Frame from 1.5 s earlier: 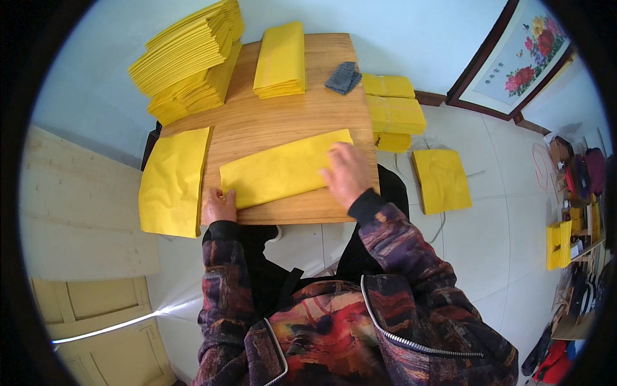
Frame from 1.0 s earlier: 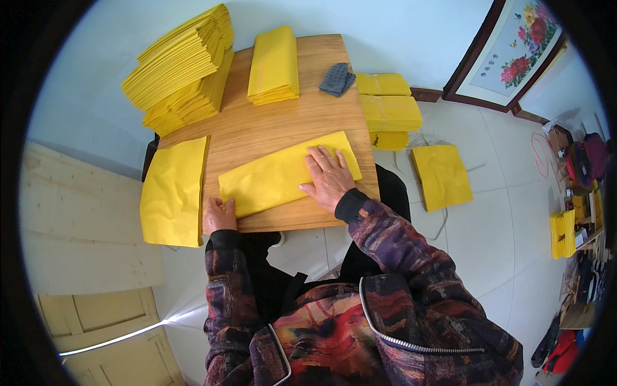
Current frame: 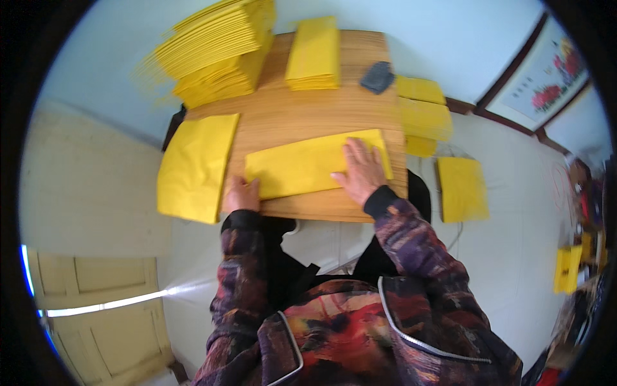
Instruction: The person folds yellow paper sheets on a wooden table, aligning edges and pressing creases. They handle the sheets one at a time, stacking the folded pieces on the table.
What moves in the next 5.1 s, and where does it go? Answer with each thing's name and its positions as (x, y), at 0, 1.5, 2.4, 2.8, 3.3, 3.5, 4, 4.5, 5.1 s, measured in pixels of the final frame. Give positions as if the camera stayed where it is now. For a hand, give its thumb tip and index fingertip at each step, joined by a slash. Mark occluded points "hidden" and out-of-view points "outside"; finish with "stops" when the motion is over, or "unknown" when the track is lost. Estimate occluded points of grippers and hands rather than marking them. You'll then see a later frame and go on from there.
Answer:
right hand: (335, 175)/(347, 147) (284, 179)/(285, 156) (363, 156)/(369, 130) (364, 158)/(370, 131) (318, 185)/(317, 158) (301, 183)/(295, 158) (312, 173)/(311, 148) (312, 176)/(318, 158) (310, 174)/(316, 161)

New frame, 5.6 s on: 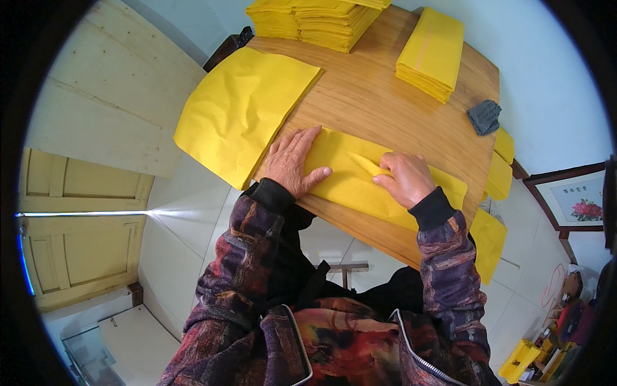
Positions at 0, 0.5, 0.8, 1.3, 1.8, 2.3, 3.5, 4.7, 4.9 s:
left hand: (334, 173)/(316, 129) (333, 172)/(316, 129) (328, 170)/(315, 128) (345, 176)/(345, 139) (370, 198)/(371, 156) (354, 181)/(356, 147) (381, 191)/(387, 163) (348, 170)/(348, 139) (348, 168)/(349, 138)
right hand: (376, 180)/(389, 174) (376, 179)/(386, 173) (375, 175)/(386, 170) (376, 171)/(388, 158) (378, 168)/(390, 156) (359, 185)/(366, 177) (391, 190)/(400, 170) (423, 192)/(450, 170) (365, 179)/(385, 153)

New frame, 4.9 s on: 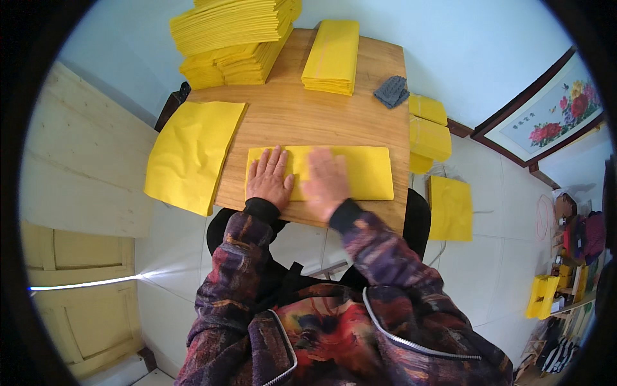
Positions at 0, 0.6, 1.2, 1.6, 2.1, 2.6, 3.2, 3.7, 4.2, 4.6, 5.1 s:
folded yellow paper sheet: (320, 174) (320, 173) (321, 172) (323, 171) (316, 173) (320, 168) (321, 180) (336, 190) (353, 189) (344, 84) (332, 50)
left hand: (289, 176)/(283, 152) (269, 174)/(261, 151) (273, 171)/(265, 148) (269, 170)/(261, 147) (267, 170)/(259, 148) (272, 177)/(257, 159) (261, 212)/(256, 198) (295, 236)/(292, 223) (333, 207)/(337, 190) (324, 105)/(327, 91) (312, 57)/(316, 54)

